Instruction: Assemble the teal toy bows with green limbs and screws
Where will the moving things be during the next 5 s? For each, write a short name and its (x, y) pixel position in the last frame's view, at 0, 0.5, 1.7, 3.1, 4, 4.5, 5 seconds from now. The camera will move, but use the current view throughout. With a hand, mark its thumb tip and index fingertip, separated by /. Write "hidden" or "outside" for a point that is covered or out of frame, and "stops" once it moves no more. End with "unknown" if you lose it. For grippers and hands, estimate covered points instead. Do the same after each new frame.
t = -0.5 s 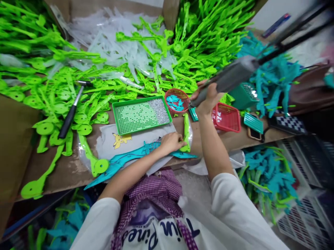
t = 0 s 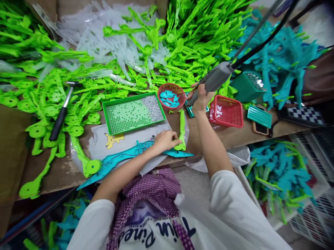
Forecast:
grey electric screwdriver: (211, 83) (207, 85) (160, 85) (216, 111) (160, 85) (159, 84) (212, 100)
green bow limb with round end: (182, 133) (181, 132) (181, 122) (182, 133) (181, 120) (181, 121) (181, 133)
right hand: (203, 84)/(189, 85) (198, 86)/(190, 93) (146, 90)/(140, 92) (202, 116)/(194, 119) (142, 95)/(140, 99) (140, 96)/(141, 99) (206, 111)/(183, 103)

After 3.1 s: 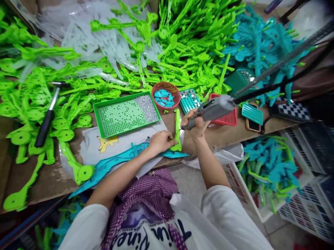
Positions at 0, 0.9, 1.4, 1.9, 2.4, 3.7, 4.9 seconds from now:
grey electric screwdriver: (211, 112) (154, 86) (153, 84) (207, 103) (228, 147) (186, 86) (6, 59)
green bow limb with round end: (177, 133) (175, 121) (174, 122) (175, 134) (177, 136) (177, 146) (177, 141)
left hand: (175, 141)/(172, 142) (172, 142)/(172, 140) (173, 143)/(173, 140) (175, 141)/(174, 142) (176, 141)/(173, 142) (168, 136)/(168, 139) (143, 173)/(151, 171)
right hand: (197, 118)/(189, 120) (134, 97)/(133, 100) (132, 98)/(134, 100) (200, 116)/(177, 105) (216, 152)/(194, 137) (161, 126)/(170, 103) (144, 172)/(144, 164)

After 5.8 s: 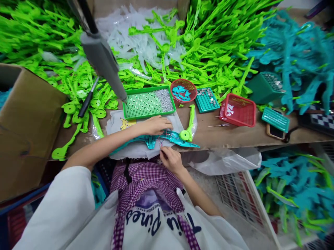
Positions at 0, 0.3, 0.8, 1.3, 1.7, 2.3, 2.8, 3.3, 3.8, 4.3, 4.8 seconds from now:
left hand: (162, 132)/(169, 135) (168, 130)/(170, 133) (159, 132)/(158, 132) (153, 132)/(152, 133) (156, 144)/(157, 145) (156, 131)/(157, 132) (155, 134)/(155, 134) (158, 132)/(156, 135) (157, 133)/(157, 136) (154, 143)/(156, 139) (155, 143)/(157, 141)
right hand: (161, 152)/(158, 149) (161, 151)/(159, 148) (166, 147)/(165, 142) (164, 128)/(163, 126) (155, 128)/(152, 127) (158, 134)/(160, 132) (161, 128)/(162, 131) (168, 128)/(166, 126) (162, 131)/(158, 131) (155, 130)/(152, 131) (156, 130)/(155, 132)

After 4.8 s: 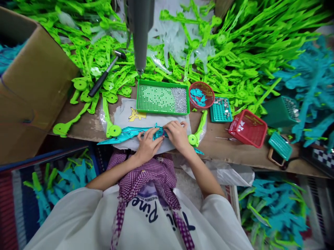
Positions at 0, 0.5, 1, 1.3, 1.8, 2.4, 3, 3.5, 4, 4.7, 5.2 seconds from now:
left hand: (161, 140)/(163, 139) (161, 141)/(164, 138) (161, 135)/(161, 136) (166, 130)/(161, 134) (161, 132)/(161, 132) (161, 130)/(164, 128) (161, 130)/(172, 129) (159, 130)/(173, 132) (159, 130)/(170, 132) (161, 130)/(172, 132) (164, 130)/(167, 134)
right hand: (165, 127)/(163, 129) (163, 130)/(162, 129) (163, 129)/(162, 129) (164, 130)/(162, 130) (163, 130)/(163, 129) (180, 120)/(174, 115) (177, 137)/(176, 135) (176, 135)/(175, 134) (176, 133)/(174, 133) (174, 136)/(172, 136) (173, 140)/(171, 137)

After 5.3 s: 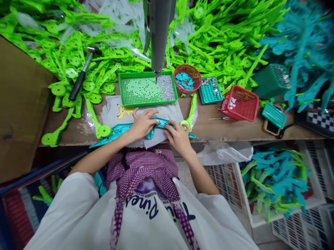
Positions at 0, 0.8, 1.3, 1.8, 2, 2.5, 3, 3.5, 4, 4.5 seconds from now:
right hand: (165, 131)/(163, 128) (163, 120)/(162, 122) (162, 121)/(159, 122) (161, 121)/(160, 123) (162, 120)/(161, 123) (162, 119)/(161, 123) (162, 119)/(161, 123) (167, 109)/(164, 109) (172, 130)/(168, 124) (171, 134)/(166, 126)

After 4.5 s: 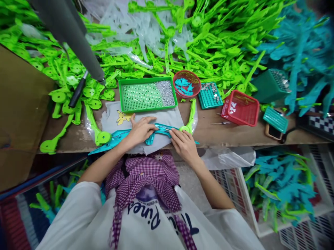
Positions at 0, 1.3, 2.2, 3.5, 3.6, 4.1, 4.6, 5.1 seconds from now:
left hand: (154, 129)/(157, 131) (152, 130)/(157, 131) (154, 146)/(156, 129) (154, 142)/(156, 131) (154, 142)/(156, 131) (153, 142)/(155, 131) (153, 141)/(156, 128) (151, 140)/(154, 128)
right hand: (171, 140)/(166, 132) (157, 136)/(154, 131) (166, 133)/(163, 128) (159, 134)/(153, 128) (159, 134)/(153, 128) (159, 133)/(153, 127) (166, 96)/(156, 87) (257, 83)/(253, 82)

